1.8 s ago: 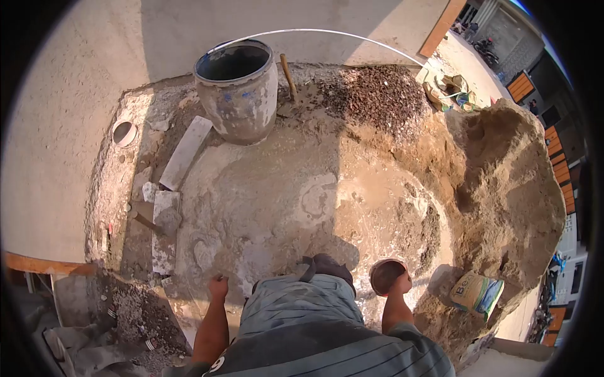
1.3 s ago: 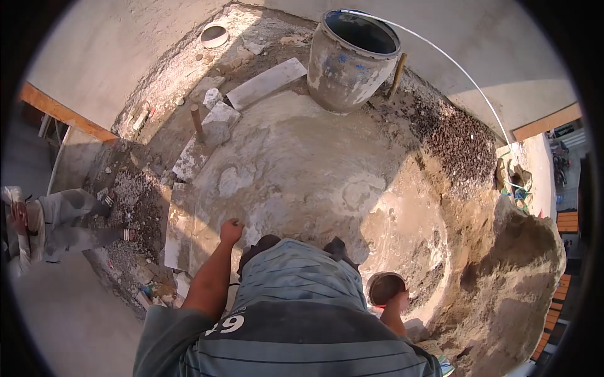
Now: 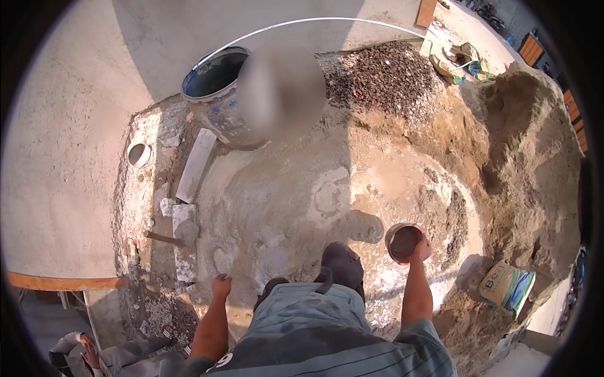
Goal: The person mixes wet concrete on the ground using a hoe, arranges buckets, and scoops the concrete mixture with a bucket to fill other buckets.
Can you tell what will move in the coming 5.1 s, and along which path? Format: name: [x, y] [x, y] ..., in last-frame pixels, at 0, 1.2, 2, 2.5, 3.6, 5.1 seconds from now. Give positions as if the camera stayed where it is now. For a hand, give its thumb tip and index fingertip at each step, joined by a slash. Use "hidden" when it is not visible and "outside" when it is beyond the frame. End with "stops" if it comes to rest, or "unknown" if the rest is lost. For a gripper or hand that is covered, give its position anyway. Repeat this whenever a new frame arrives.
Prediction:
small cement-stained red bucket: [405, 242] [332, 226] [343, 211] [323, 199] [236, 204] [199, 240]
left hand: [231, 278]/[226, 274] [288, 359]/[285, 359] [304, 346]/[301, 347] [336, 354]/[334, 354] [322, 341]/[325, 342] [367, 266]/[371, 265]
right hand: [424, 235]/[421, 235] [323, 209]/[322, 208] [332, 187]/[335, 192] [315, 170]/[321, 172] [213, 190]/[222, 185] [184, 238]/[185, 233]

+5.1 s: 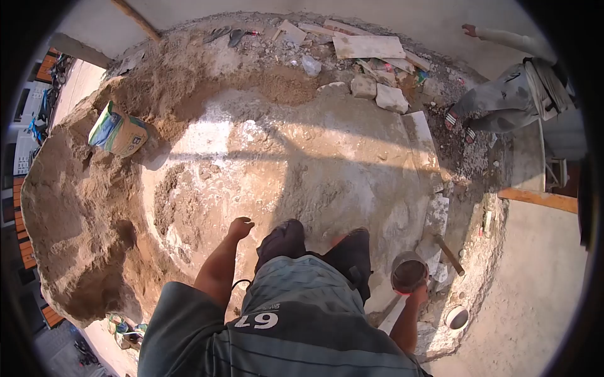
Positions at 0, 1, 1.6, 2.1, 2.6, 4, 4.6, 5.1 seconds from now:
small cement-stained red bucket: [409, 272] [384, 293] [366, 279] [344, 252] [292, 226] [251, 178] [300, 239] [272, 199]
left hand: [253, 223]/[249, 220] [235, 296]/[230, 290] [220, 306]/[216, 301] [205, 297]/[205, 295] [183, 279]/[184, 277] [161, 266]/[162, 263] [184, 279]/[185, 277] [197, 294]/[199, 293]
right hand: [422, 279]/[421, 280] [397, 284]/[396, 282] [386, 275]/[384, 272] [353, 243]/[356, 238] [311, 215]/[311, 220] [250, 176]/[259, 174] [304, 229]/[309, 232] [280, 195]/[284, 197]

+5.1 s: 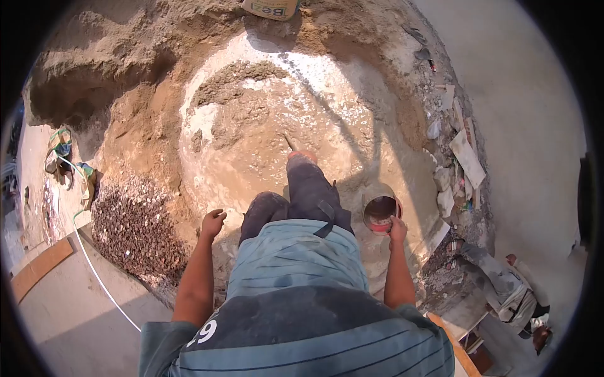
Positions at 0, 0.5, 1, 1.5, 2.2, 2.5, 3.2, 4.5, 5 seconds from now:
small cement-stained red bucket: [381, 210] [391, 169] [399, 212] [356, 297] [383, 300] [366, 309] [387, 297] hidden hidden
left hand: [225, 214]/[222, 211] [236, 227]/[234, 225] [234, 182]/[232, 177] [255, 207]/[252, 202] [316, 216]/[312, 207] [326, 226]/[321, 215] [316, 250]/[312, 241] unknown
right hand: [393, 216]/[391, 218] [407, 160]/[408, 162] [408, 223]/[406, 225] [371, 295]/[370, 299] [386, 309]/[382, 309] [377, 311]/[375, 312] [391, 306]/[388, 304] unknown

